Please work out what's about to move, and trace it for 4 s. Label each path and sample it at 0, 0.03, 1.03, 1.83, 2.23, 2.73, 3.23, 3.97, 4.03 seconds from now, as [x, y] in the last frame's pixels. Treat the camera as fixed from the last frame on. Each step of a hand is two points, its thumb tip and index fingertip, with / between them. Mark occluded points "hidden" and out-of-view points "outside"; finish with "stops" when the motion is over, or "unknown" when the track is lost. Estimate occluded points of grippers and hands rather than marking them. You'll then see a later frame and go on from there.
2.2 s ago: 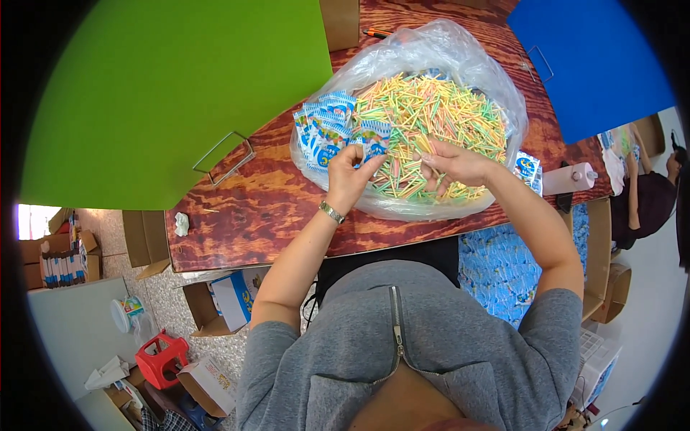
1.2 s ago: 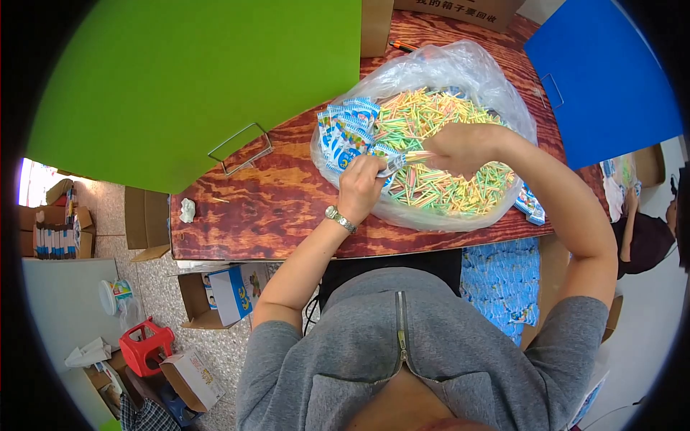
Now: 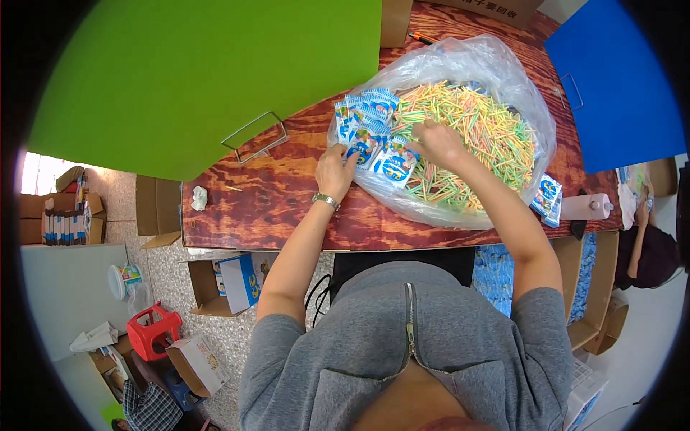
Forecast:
blue and white candy packet: [396, 163] [395, 163] [419, 142] [411, 146] [423, 137] [447, 115] [454, 123] [426, 142] [428, 142]
bunch of pastel candy sticks: hidden hidden hidden hidden [457, 144] [462, 172] [457, 176] [462, 137] [462, 134]
left hand: [357, 156]/[348, 152] [356, 156]/[346, 152] [418, 158]/[402, 163] [411, 163]/[393, 170] [430, 149]/[427, 154] [447, 118]/[454, 116] [459, 130]/[461, 132] [426, 155]/[409, 154] [424, 155]/[409, 153]
right hand: [404, 143]/[413, 132] [405, 148]/[419, 139] [451, 146]/[447, 137] [465, 165]/[462, 158] [475, 153]/[472, 143] [459, 162]/[451, 165] [446, 165]/[443, 170] [468, 151]/[480, 146] [467, 146]/[479, 141]

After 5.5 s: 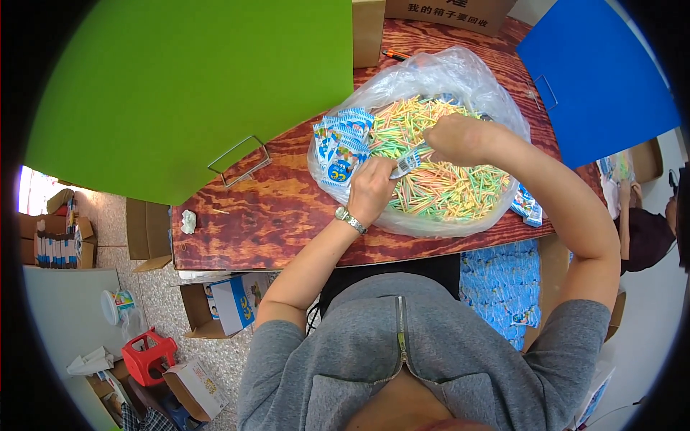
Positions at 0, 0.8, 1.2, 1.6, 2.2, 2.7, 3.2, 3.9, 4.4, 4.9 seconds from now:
blue and white candy packet: [406, 164] [410, 164] [409, 163] [407, 164] [410, 164] [407, 164] [400, 159] [338, 158] hidden hidden
left hand: [392, 173]/[394, 167] [392, 175]/[396, 165] [392, 174]/[395, 165] [397, 173]/[394, 166] [410, 175]/[398, 167] [408, 180]/[397, 166] [405, 178]/[392, 161] [348, 176]/[324, 148] stops
right hand: [437, 162]/[444, 147] [442, 161]/[441, 147] [444, 155]/[447, 145] [438, 158]/[442, 148] [436, 161]/[429, 143] [444, 143]/[436, 136] [413, 159]/[377, 126] [350, 150]/[347, 141] [352, 124]/[361, 111] [346, 126]/[348, 115]

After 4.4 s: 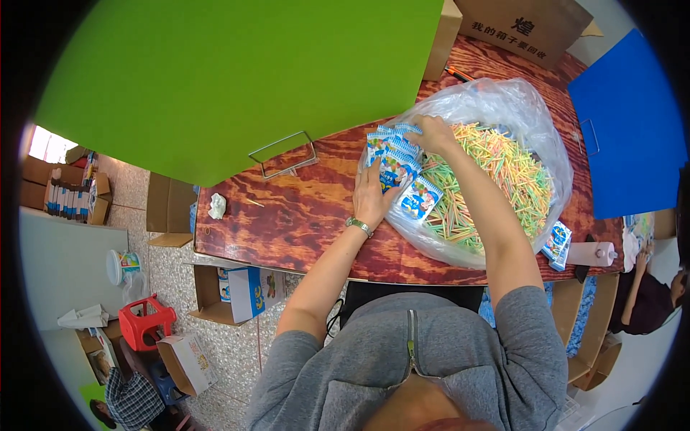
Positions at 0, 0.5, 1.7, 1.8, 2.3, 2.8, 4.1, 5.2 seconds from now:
stack of blue and white candy packets: [394, 156] [396, 154] [390, 177] [388, 176] [381, 172] [380, 175] [448, 161] [527, 355]
left hand: [399, 189]/[379, 157] [399, 191]/[376, 158] [389, 208]/[360, 150] [390, 205]/[361, 147] [395, 200]/[356, 144] [391, 204]/[354, 149] [395, 178]/[398, 128] [440, 198]/[446, 176]
right hand: [409, 137]/[419, 125] [403, 138]/[406, 126] [396, 193]/[397, 143] [392, 178]/[402, 135] [394, 145]/[385, 135] [394, 191]/[391, 143] [463, 202]/[494, 169] [506, 351]/[527, 349]

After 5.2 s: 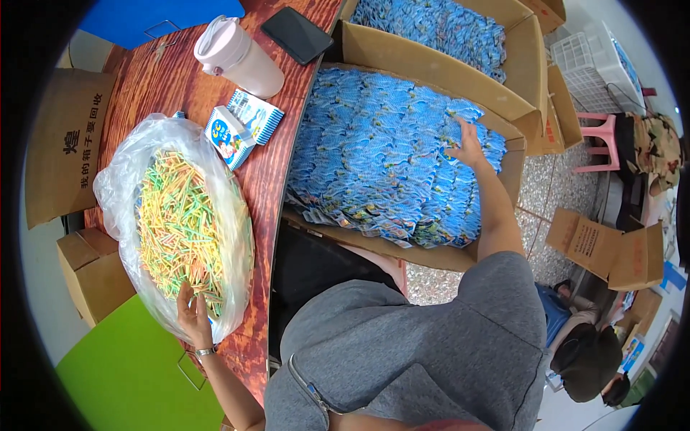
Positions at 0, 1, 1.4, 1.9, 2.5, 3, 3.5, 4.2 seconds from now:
blue and white candy packet: [208, 317] [208, 317] [202, 311] [204, 307] [200, 318] [198, 316] [196, 301] [199, 308]
left hand: [199, 295]/[183, 282] [194, 311]/[182, 306] [209, 317]/[204, 313] [224, 319]/[218, 317] [214, 327]/[201, 328] [209, 314]/[215, 313] [213, 311]/[215, 319] [216, 316]/[220, 322]
right hand: [448, 149]/[458, 117] [467, 108]/[462, 103] [192, 290]/[187, 283] [208, 297]/[192, 284] [191, 303]/[188, 303] [191, 325]/[189, 315] [155, 221]/[166, 196] [162, 206]/[166, 197]

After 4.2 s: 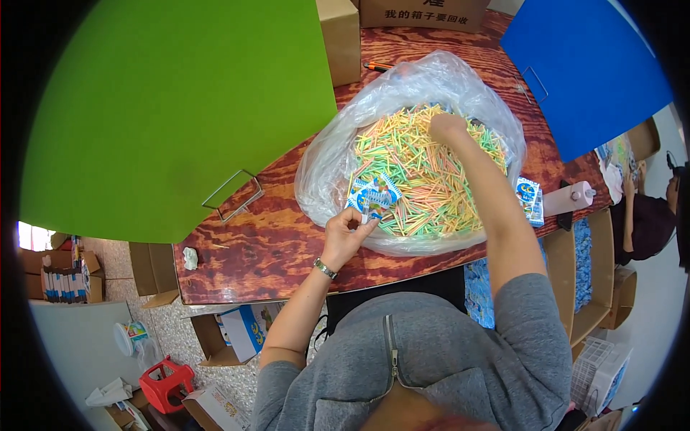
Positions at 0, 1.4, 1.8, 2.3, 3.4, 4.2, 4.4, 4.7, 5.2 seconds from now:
blue and white candy packet: [375, 199] [373, 199] [378, 194] [385, 196] [396, 192] [382, 183] [367, 186] [337, 162] [326, 130]
blue and white candy packet: [359, 192] [359, 192] [359, 192] [359, 192] [359, 192] [359, 192] [359, 192] [359, 192] [348, 182]
left hand: [375, 222]/[363, 227] [379, 213]/[369, 216] [375, 210]/[364, 209] [381, 210]/[367, 209] [397, 203]/[391, 188] [384, 204]/[369, 175] [371, 200]/[360, 177] [333, 174]/[331, 168] [324, 136]/[323, 134]
right hand: [438, 131]/[438, 131] [438, 192]/[441, 189] [421, 183]/[424, 185] [419, 184]/[429, 179] [431, 174]/[432, 162] [403, 182]/[389, 147] [388, 182]/[372, 153] [370, 165]/[363, 145] [364, 173]/[370, 164]

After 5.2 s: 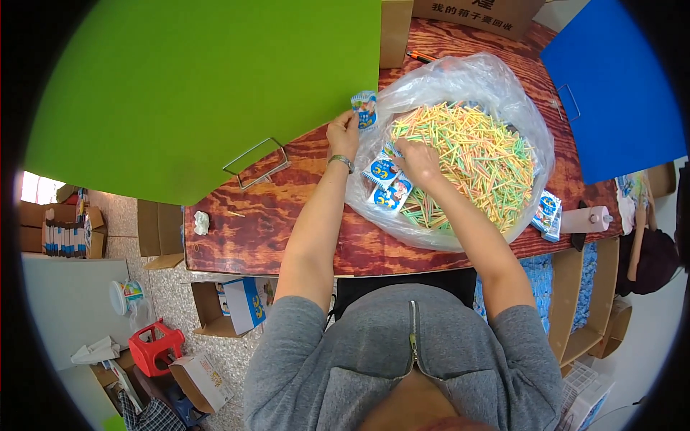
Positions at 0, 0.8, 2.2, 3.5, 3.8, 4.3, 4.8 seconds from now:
blue and white candy packet: [384, 165] [429, 155] [417, 172] [429, 180] [434, 171] [439, 165] [435, 164]
bunch of pastel candy sticks: hidden hidden [469, 164] [446, 165] hidden hidden hidden
left hand: [360, 116]/[360, 114] [413, 166]/[404, 169] [413, 185]/[393, 189] [426, 181]/[419, 174] [430, 180]/[421, 170] [429, 175]/[429, 159] [420, 161]/[423, 152]
right hand: [396, 159]/[403, 151] [431, 150]/[432, 142] [465, 175]/[464, 165] [458, 178]/[452, 157] [459, 164]/[439, 123] [449, 165]/[442, 118] [447, 155]/[442, 128]

